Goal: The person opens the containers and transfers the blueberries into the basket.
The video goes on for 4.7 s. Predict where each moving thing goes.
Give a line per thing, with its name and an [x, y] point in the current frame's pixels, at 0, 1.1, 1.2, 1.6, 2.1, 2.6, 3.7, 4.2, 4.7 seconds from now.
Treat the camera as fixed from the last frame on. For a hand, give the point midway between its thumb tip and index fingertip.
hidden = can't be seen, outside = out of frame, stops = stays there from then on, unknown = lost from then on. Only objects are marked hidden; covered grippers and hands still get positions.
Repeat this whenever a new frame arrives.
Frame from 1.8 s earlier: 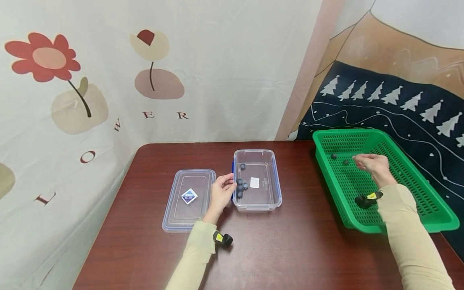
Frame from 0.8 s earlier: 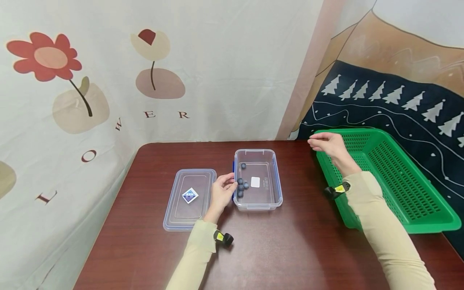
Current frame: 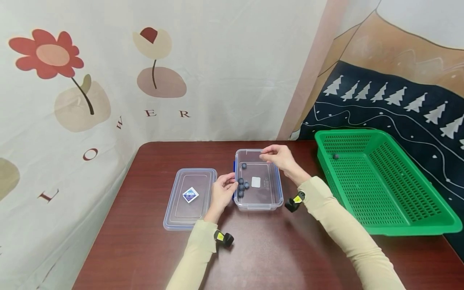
blueberry: [246, 185] [246, 185] [246, 185] [246, 186] [248, 179] [262, 162] [328, 150] [351, 152] [354, 156]
right hand: [255, 155] [239, 182] [240, 184] [240, 186] [243, 179] [257, 162] [321, 148] [345, 151] [347, 154]

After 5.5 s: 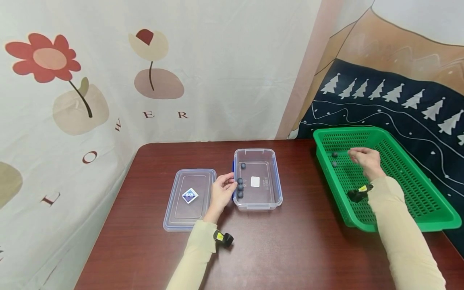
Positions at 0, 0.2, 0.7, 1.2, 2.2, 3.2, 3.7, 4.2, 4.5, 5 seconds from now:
blueberry: [240, 194] [240, 194] [240, 194] [240, 194] [240, 194] [240, 194] [240, 195] [246, 183] [258, 171] [287, 156]
right hand: [342, 150] [338, 143] [316, 134] [286, 139] [241, 177] [234, 194] [233, 196] [241, 183] [253, 171] [283, 155]

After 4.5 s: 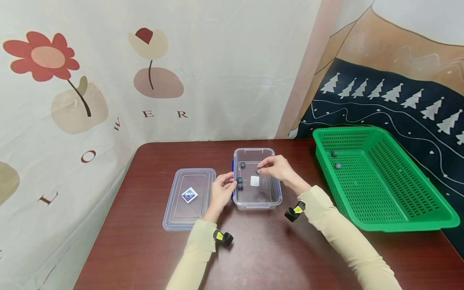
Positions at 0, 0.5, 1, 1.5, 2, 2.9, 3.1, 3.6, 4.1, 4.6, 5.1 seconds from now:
blueberry: [258, 171] [287, 155] [331, 148] [353, 151] [343, 165] stops
right hand: [253, 170] [283, 154] [326, 148] [347, 149] [351, 153] [313, 136] [292, 139] [248, 159] [237, 176] [234, 186] [233, 188]

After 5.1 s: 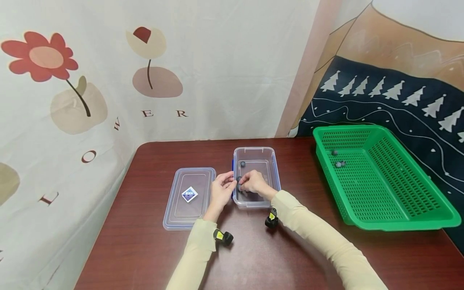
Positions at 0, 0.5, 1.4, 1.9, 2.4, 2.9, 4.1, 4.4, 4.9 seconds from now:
blueberry: [240, 187] [240, 187] [262, 161] [300, 147] [339, 146] [354, 152] [369, 182] [373, 191] [373, 191]
right hand: [233, 188] [233, 189] [257, 162] [296, 147] [332, 145] [347, 150] [304, 133] [275, 138] [244, 156]

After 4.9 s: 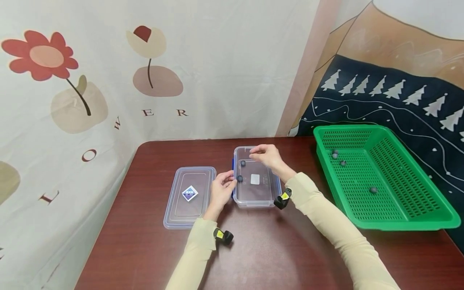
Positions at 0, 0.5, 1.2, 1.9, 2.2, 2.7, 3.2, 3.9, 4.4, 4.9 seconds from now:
blueberry: [240, 179] [240, 179] [239, 178] [247, 165] [263, 156] [297, 144] [344, 142] [356, 155] [334, 165] [334, 165]
right hand: [245, 155] [234, 170] [233, 180] [241, 165] [256, 154] [292, 143] [337, 141] [349, 153] [343, 147] [314, 131]

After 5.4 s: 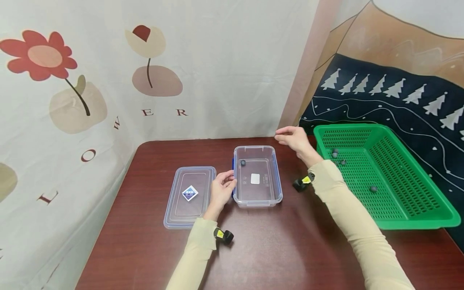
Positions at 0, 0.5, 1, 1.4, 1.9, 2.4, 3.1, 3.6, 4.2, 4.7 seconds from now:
blueberry: [243, 163] [243, 163] [243, 163] [243, 163] [241, 163] [254, 148] [303, 130] [345, 137] [359, 154] [360, 158]
right hand: [270, 135] [245, 149] [237, 159] [236, 162] [235, 163] [247, 147] [299, 129] [339, 136] [353, 153] [354, 157]

